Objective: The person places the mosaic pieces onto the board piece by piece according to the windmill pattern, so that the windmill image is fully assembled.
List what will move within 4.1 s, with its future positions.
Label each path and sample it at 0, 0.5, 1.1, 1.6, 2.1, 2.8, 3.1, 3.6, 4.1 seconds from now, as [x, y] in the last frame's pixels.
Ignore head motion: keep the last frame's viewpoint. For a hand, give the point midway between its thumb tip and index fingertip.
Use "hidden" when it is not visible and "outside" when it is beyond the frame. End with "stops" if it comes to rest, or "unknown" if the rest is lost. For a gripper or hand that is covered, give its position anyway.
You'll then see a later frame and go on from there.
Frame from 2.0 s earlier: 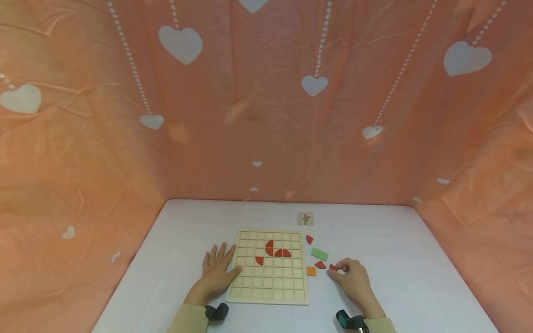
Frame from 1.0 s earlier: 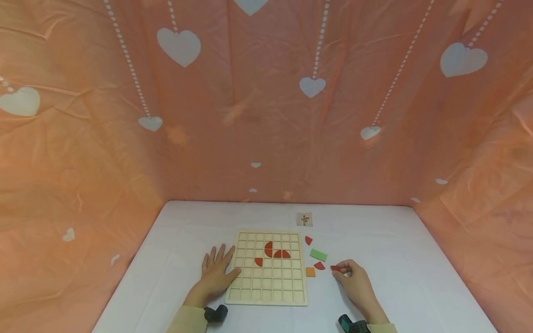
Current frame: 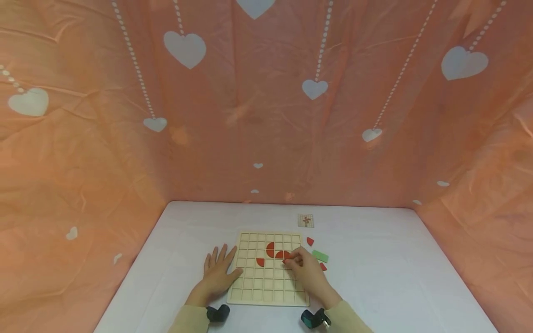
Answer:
red quarter-circle tile: [287, 260] [269, 261] stops
right hand: [284, 259] [266, 261] [263, 263] [262, 263] [265, 261] [281, 255] [302, 253] [316, 260] [317, 267]

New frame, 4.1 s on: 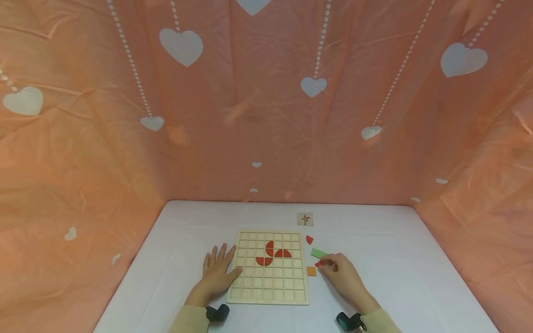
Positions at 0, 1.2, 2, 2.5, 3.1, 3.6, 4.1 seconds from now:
red quarter-circle tile: [320, 265] [320, 265] [322, 264] [323, 261] [305, 260] [279, 263] [278, 258]
right hand: [316, 265] [316, 267] [316, 266] [317, 262] [301, 261] [273, 265] [271, 261]

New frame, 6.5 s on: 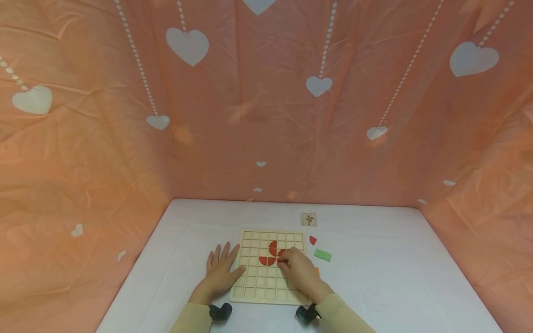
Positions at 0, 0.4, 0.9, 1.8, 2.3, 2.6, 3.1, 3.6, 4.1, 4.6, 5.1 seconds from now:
red quarter-circle tile: [313, 240] [313, 240] [313, 240] [313, 239] [312, 239] [310, 240] [298, 245] [283, 266] [280, 270] stops
right hand: [274, 265] [275, 263] [301, 239] [310, 242] [309, 243] [306, 241] [294, 248] [279, 267] [276, 270] [275, 270] [279, 266]

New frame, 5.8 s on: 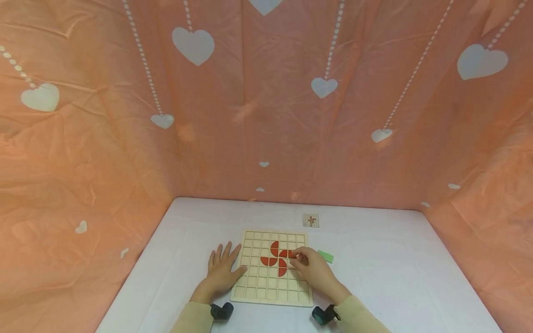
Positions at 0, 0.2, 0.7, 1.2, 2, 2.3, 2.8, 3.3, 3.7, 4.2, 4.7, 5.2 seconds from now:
green square tile: [329, 258] [329, 258] [329, 258] [328, 257] [331, 259] [330, 261] [312, 260] [281, 268] [272, 271] stops
right hand: [288, 258] [304, 252] [323, 251] [325, 257] [327, 261] [328, 261] [310, 258] [278, 267] [269, 271] [268, 273] [269, 273] [294, 262]

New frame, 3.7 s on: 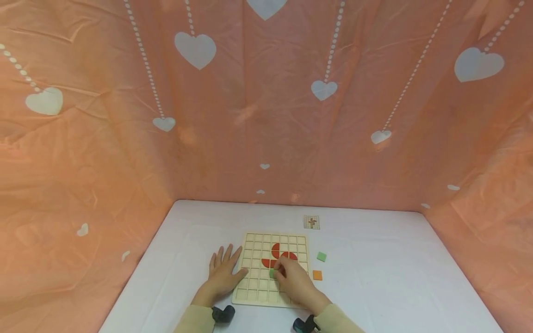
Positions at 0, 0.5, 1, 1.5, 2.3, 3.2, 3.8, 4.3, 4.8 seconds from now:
orange square tile: [317, 275] [317, 275] [317, 275] [317, 275] [317, 275] [317, 275] [313, 270] [286, 276] [272, 283]
right hand: [270, 273] [270, 275] [270, 275] [295, 264] [315, 274] [315, 277] [312, 268] [284, 272] [270, 280]

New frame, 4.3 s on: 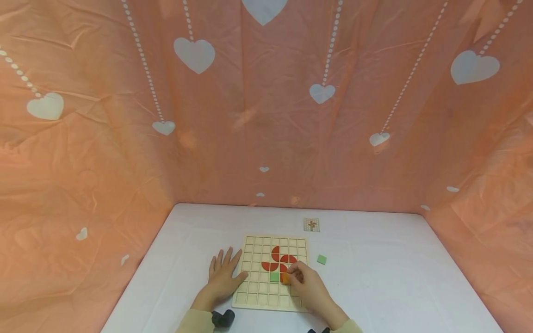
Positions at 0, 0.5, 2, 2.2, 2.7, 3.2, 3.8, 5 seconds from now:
green square tile: [321, 260] [321, 260] [321, 260] [321, 260] [321, 260] [322, 259] [322, 259] [305, 269]
orange square tile: [286, 278] [272, 286] stops
right hand: [284, 275] [270, 283] [271, 286] [283, 274] [313, 261] [319, 259] [320, 260] [302, 269]

